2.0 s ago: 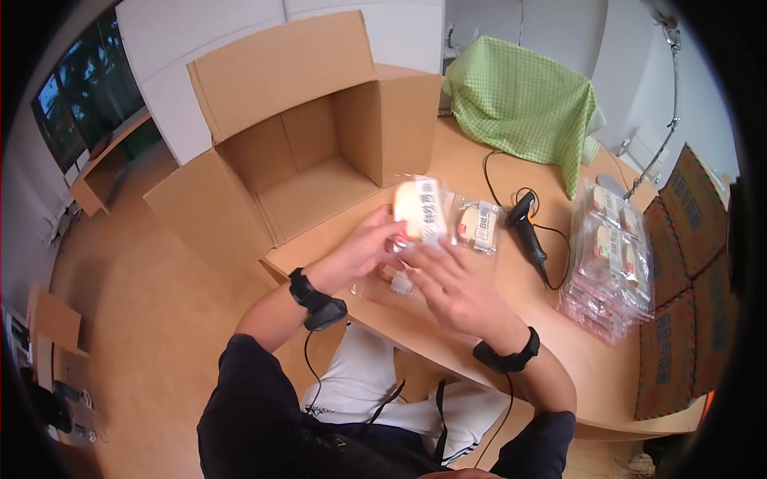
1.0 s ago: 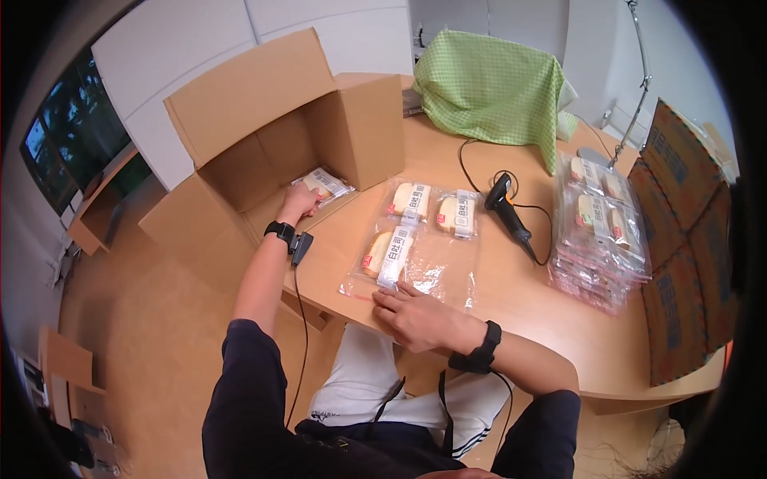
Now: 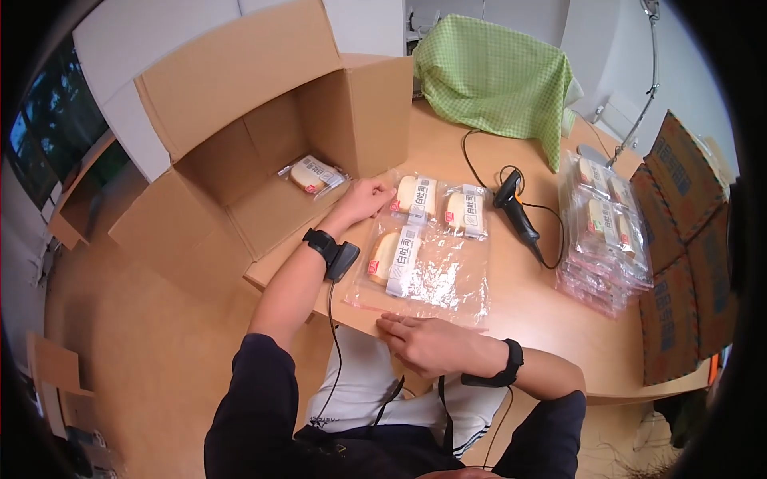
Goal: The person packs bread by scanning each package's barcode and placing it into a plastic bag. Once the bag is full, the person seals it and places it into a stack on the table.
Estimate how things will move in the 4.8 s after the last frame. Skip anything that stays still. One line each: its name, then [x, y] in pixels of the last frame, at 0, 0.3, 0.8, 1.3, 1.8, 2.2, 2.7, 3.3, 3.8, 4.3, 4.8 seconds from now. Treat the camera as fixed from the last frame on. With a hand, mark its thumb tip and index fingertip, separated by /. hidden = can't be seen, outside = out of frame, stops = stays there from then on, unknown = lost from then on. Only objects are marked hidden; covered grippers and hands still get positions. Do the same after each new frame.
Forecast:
wrapped bread slice: [394, 259] [394, 259] [392, 253] [382, 298] [399, 181] [387, 200] [287, 194] [276, 198] [268, 191] stops
left hand: [392, 192]/[385, 201] [393, 197]/[387, 202] [391, 198]/[385, 203] [388, 196]/[385, 200] [372, 169]/[377, 190] [372, 177]/[379, 177] [267, 190]/[250, 176] [310, 219]/[298, 193] [291, 206]/[294, 177] [326, 195]/[317, 175] [323, 193]/[305, 172]
right hand: [408, 357]/[386, 330] [408, 347]/[404, 311] [384, 321]/[394, 284] [400, 347]/[408, 325] [429, 225]/[424, 202] [409, 248]/[397, 232] [414, 272]/[402, 252] [413, 279]/[399, 248] stops

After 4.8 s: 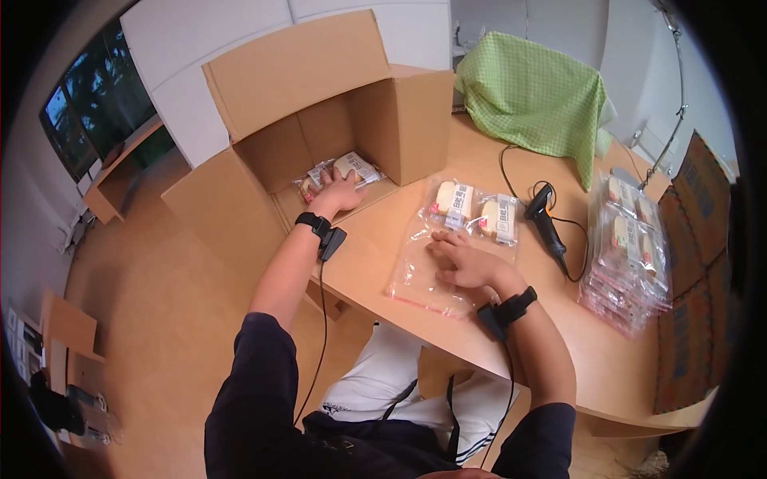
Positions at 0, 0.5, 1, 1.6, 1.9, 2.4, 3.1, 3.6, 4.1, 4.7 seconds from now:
left hand: [366, 191]/[350, 171] [383, 191]/[374, 164] [440, 204]/[437, 195] [437, 205]/[442, 202] stops
right hand: [442, 275]/[432, 247] [442, 276]/[433, 246] [441, 277]/[431, 247] [417, 322]/[407, 299] [419, 342]/[417, 322] [423, 340]/[419, 312] [423, 335]/[427, 310] [394, 332]/[419, 291] [400, 337]/[424, 311] [434, 278]/[464, 253]

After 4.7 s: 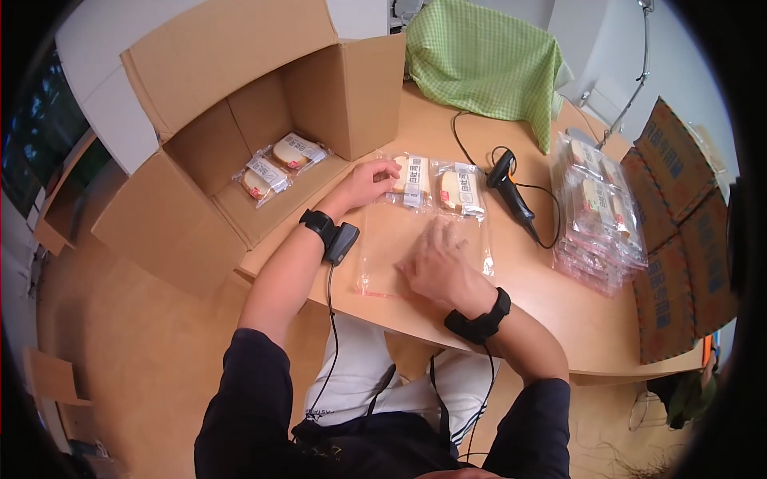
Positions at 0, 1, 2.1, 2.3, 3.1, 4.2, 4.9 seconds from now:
wrapped bread slice: [459, 189] [458, 178] [465, 211] [460, 235] [460, 176] [286, 152] [305, 151]
left hand: [392, 183]/[396, 179] [394, 187]/[397, 184] [396, 186]/[396, 182] [395, 186]/[398, 182] [396, 155]/[408, 166] [277, 142]/[284, 149] [302, 136]/[293, 135]
right hand: [402, 264]/[430, 231] [430, 228]/[455, 197] [443, 226]/[457, 220] [437, 255]/[443, 236] [468, 209]/[478, 176] [424, 279]/[416, 259] [420, 289]/[415, 266]

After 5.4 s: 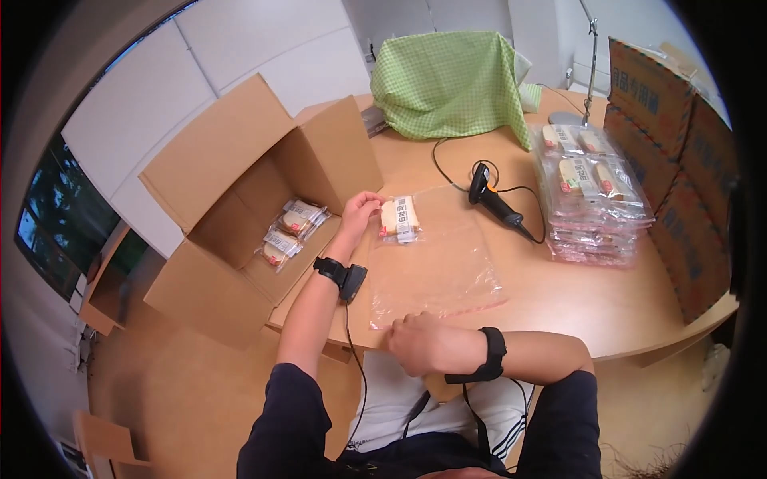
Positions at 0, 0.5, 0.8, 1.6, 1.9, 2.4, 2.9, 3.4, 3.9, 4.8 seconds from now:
wrapped bread slice: [399, 217] [399, 217] [399, 217] [399, 217] [404, 219] [411, 221] [398, 314] [400, 228] [367, 234] [272, 240]
clear plastic zip bag: [434, 256] [434, 256] [438, 249] [441, 248] [446, 248] [456, 247] [434, 257] [416, 269] stops
left hand: [377, 202]/[383, 201] [380, 218]/[382, 212] [379, 219]/[381, 210] [379, 220]/[382, 213] [381, 221]/[385, 214] [384, 224]/[390, 215] [387, 226]/[388, 218] [361, 217]/[357, 196] [354, 247]/[353, 242] [295, 253]/[276, 234]
right hand: [411, 358]/[404, 345] [406, 345]/[400, 316] [387, 311]/[404, 281] [409, 282]/[413, 251] [405, 274]/[418, 240] [411, 274]/[424, 243] [413, 314]/[414, 300] [431, 230]/[406, 223] [405, 259]/[394, 252] [422, 272]/[424, 262]

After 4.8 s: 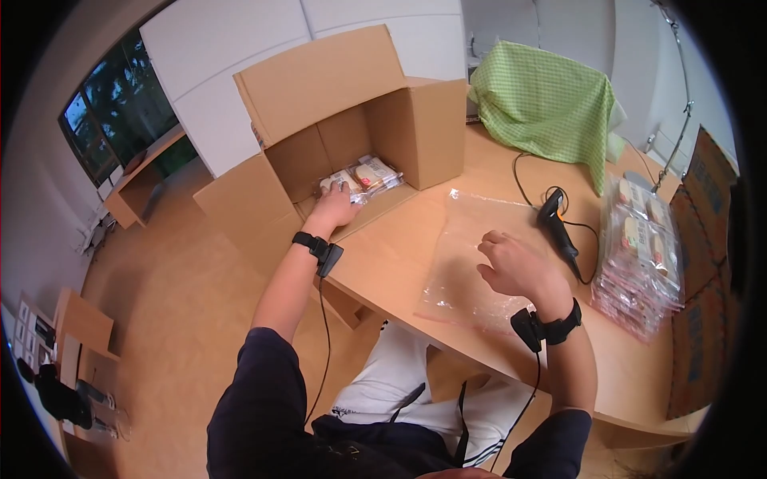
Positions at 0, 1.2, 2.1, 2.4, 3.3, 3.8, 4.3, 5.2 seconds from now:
clear plastic zip bag: [482, 261] [486, 263] [474, 234] [485, 223] [556, 145] [535, 145] [539, 168] [526, 167]
left hand: [358, 206]/[345, 182] [453, 219]/[448, 199] [431, 184]/[438, 179] [419, 173]/[432, 179] [492, 163]/[500, 163] [499, 167]/[505, 164] [494, 187]/[501, 193] [499, 217]/[499, 225]
right hand: [485, 267]/[488, 258] [540, 256]/[541, 256] [523, 246]/[541, 246] [553, 232]/[552, 230] [637, 184]/[645, 167] [609, 187]/[614, 172] [576, 204]/[577, 200] [624, 287]/[638, 249]

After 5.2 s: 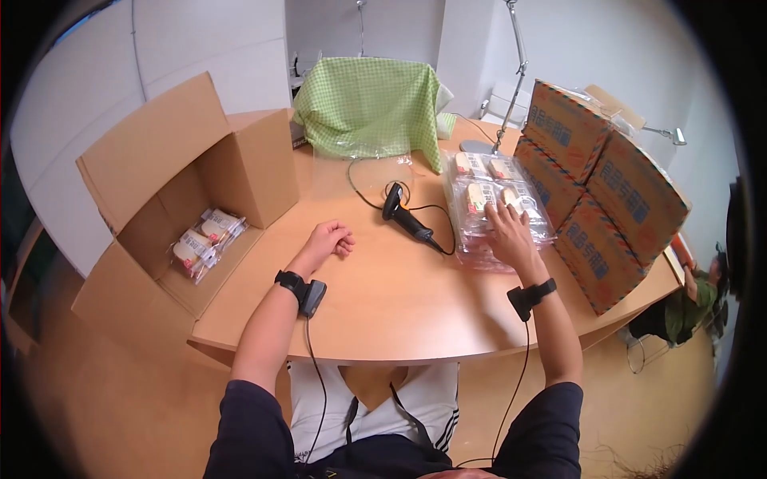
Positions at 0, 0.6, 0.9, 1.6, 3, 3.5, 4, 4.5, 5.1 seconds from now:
clear zip bag of bread packs: [491, 189] [493, 190] [494, 190] [491, 196] [340, 170] [331, 261] [333, 267] [336, 256] [336, 255]
wrapped bread slice: [514, 201] [516, 203] [517, 203] [515, 209] hidden [354, 272] [347, 274] stops
left hand: [346, 229]/[349, 235] [346, 230]/[349, 236] [346, 229]/[349, 235] [345, 230]/[348, 235] [278, 205]/[313, 211] [284, 221]/[295, 220] [279, 224]/[286, 221] stops
right hand: [489, 241]/[491, 206] [499, 236]/[497, 210] [500, 231]/[498, 214] [512, 234]/[503, 214] [350, 144]/[337, 135] [354, 316]/[343, 302] [361, 347]/[355, 320] [362, 320]/[357, 290] [373, 302]/[379, 279]

